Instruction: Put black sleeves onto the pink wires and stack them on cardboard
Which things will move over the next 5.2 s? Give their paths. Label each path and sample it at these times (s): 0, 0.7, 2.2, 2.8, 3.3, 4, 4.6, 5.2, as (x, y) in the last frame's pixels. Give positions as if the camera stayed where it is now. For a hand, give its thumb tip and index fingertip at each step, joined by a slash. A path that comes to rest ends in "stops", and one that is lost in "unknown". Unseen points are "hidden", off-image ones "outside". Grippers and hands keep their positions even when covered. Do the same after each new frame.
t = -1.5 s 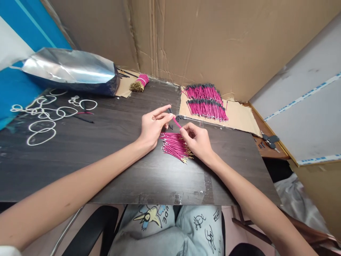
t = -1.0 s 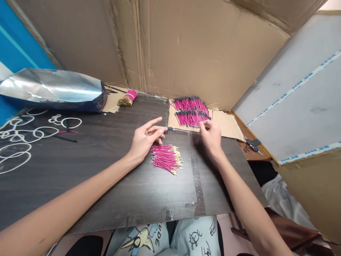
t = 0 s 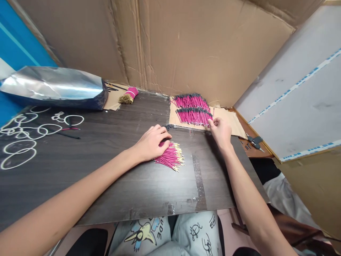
small bunch of pink wires: hidden hidden (167, 143) (171, 137) stops
left hand: (170, 141)/(172, 140) (169, 146)/(169, 146) (171, 142)/(170, 146) (170, 137)/(169, 142) (171, 138)/(172, 141) (169, 135)/(170, 140) (170, 136)/(170, 142) (169, 136)/(168, 143)
right hand: (209, 120)/(212, 125) (175, 148)/(175, 147) (178, 135)/(176, 132) (182, 131)/(179, 134) (181, 133)/(179, 135) (179, 134)/(174, 134) (179, 135)/(174, 134) (176, 137)/(175, 135)

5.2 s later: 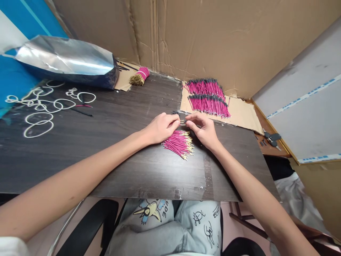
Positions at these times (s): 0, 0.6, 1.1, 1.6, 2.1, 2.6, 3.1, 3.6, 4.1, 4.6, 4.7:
small bunch of pink wires: (180, 122) (180, 122) (181, 124) (182, 124) (182, 123) (182, 122) (182, 122) (182, 125) (183, 125) (170, 105) (172, 109)
left hand: (179, 122)/(177, 129) (180, 122)/(178, 129) (180, 123)/(179, 130) (181, 123)/(180, 129) (181, 122)/(179, 127) (181, 122)/(179, 126) (181, 121)/(180, 127) (182, 126)/(179, 130) (184, 125)/(182, 131) (171, 104)/(172, 110) (172, 107)/(173, 112)
right hand: (187, 123)/(186, 121) (187, 122)/(186, 121) (187, 122)/(184, 121) (187, 123)/(189, 123) (186, 125)/(188, 123) (187, 123)/(188, 124) (188, 123)/(189, 122) (187, 127)/(188, 127) (190, 124)/(187, 127) (185, 124)/(179, 121) (179, 131)/(172, 125)

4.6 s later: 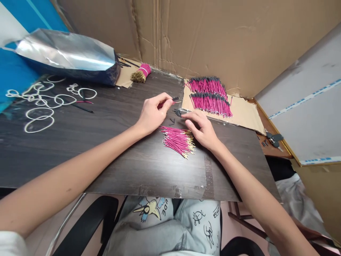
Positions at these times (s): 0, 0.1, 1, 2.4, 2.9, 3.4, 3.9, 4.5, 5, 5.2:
small bunch of pink wires: (172, 102) (173, 106) (172, 113) (176, 116) (177, 117) (177, 117) (177, 117) (178, 118) (178, 118) (176, 113)
left hand: (173, 101)/(173, 107) (173, 104)/(174, 109) (179, 112)/(178, 118) (180, 115)/(179, 121) (180, 117)/(179, 122) (181, 118)/(179, 124) (181, 116)/(179, 122) (182, 117)/(181, 123) (182, 118)/(180, 123) (180, 114)/(179, 119)
right hand: (186, 122)/(180, 119) (180, 128)/(173, 123) (186, 126)/(183, 125) (191, 119)/(191, 121) (190, 120)/(190, 121) (187, 122)/(191, 119) (187, 121)/(190, 118) (188, 121)/(189, 119) (189, 120)/(189, 119) (192, 119)/(191, 119)

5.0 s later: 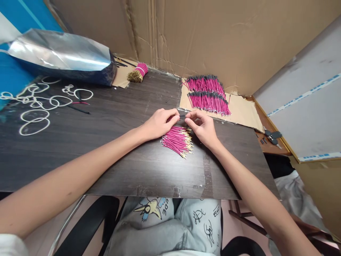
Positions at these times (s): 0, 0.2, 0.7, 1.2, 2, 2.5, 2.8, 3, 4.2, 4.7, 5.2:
small bunch of pink wires: (176, 117) (174, 113) (179, 113) (173, 112) (227, 106) (224, 106) (224, 106) (224, 105) hidden hidden hidden
left hand: (180, 118)/(179, 123) (178, 113)/(177, 119) (184, 110)/(185, 117) (174, 105)/(174, 112) (178, 118)/(181, 122) (178, 124)/(178, 128) (178, 125)/(179, 128) (178, 126)/(180, 128) (180, 126)/(176, 129) (180, 121)/(178, 125) (178, 117)/(177, 121)
right hand: (187, 119)/(187, 119) (190, 119)/(190, 118) (173, 125)/(172, 129) (177, 121)/(177, 128) (229, 106)/(225, 112) (223, 108)/(223, 113) (222, 108)/(223, 114) (222, 108)/(224, 114) (196, 118)/(192, 118) (197, 117)/(195, 119) (192, 118)/(190, 121)

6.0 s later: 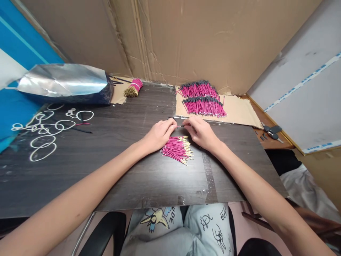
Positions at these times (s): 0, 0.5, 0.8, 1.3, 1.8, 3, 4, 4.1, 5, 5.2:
pink wire: (177, 127) (176, 128) (174, 127) (176, 127) (178, 126) (205, 114) (221, 109) (221, 109) hidden hidden
left hand: (176, 127)/(176, 131) (177, 129)/(177, 131) (175, 127)/(175, 130) (176, 126)/(176, 130) (177, 128)/(177, 130) (174, 123)/(175, 117) (180, 138)/(179, 139) stops
right hand: (187, 127)/(183, 128) (185, 128)/(181, 128) (187, 126)/(183, 126) (187, 127)/(183, 127) (186, 127)/(182, 127) (203, 112)/(200, 117) (221, 111)/(219, 113) (221, 110)/(219, 113) (188, 126)/(189, 127) (187, 128)/(187, 129)

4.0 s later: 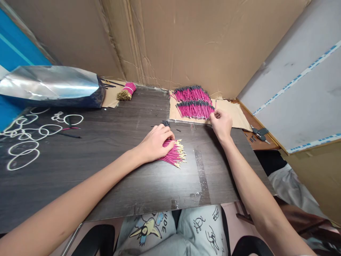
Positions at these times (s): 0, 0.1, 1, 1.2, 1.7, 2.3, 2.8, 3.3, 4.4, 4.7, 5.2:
pink wire: hidden hidden hidden (169, 141) (172, 132) (172, 132) (172, 131) (171, 131) (169, 131) (166, 128) (163, 128)
short black sleeve: (178, 131) (178, 131) (179, 131) (179, 131) (180, 130) (180, 129) (179, 128) (178, 128) (174, 129) (171, 127) (167, 127)
left hand: (174, 142)/(173, 143) (174, 141)/(173, 143) (173, 142)/(173, 143) (173, 141)/(172, 143) (171, 132)/(171, 136) (171, 131)/(171, 135) (171, 131)/(171, 134) (171, 131)/(171, 135) (171, 130)/(169, 136) (167, 128)/(168, 133) (160, 127)/(163, 132)
right hand: (213, 115)/(212, 117) (214, 114)/(212, 117) (182, 130)/(183, 131) (181, 131)/(181, 133) (183, 129)/(182, 131) (184, 128)/(182, 131) (183, 129)/(179, 130) (184, 129)/(180, 131) (180, 131)/(177, 131) (180, 131)/(175, 129) (173, 136)/(170, 136)

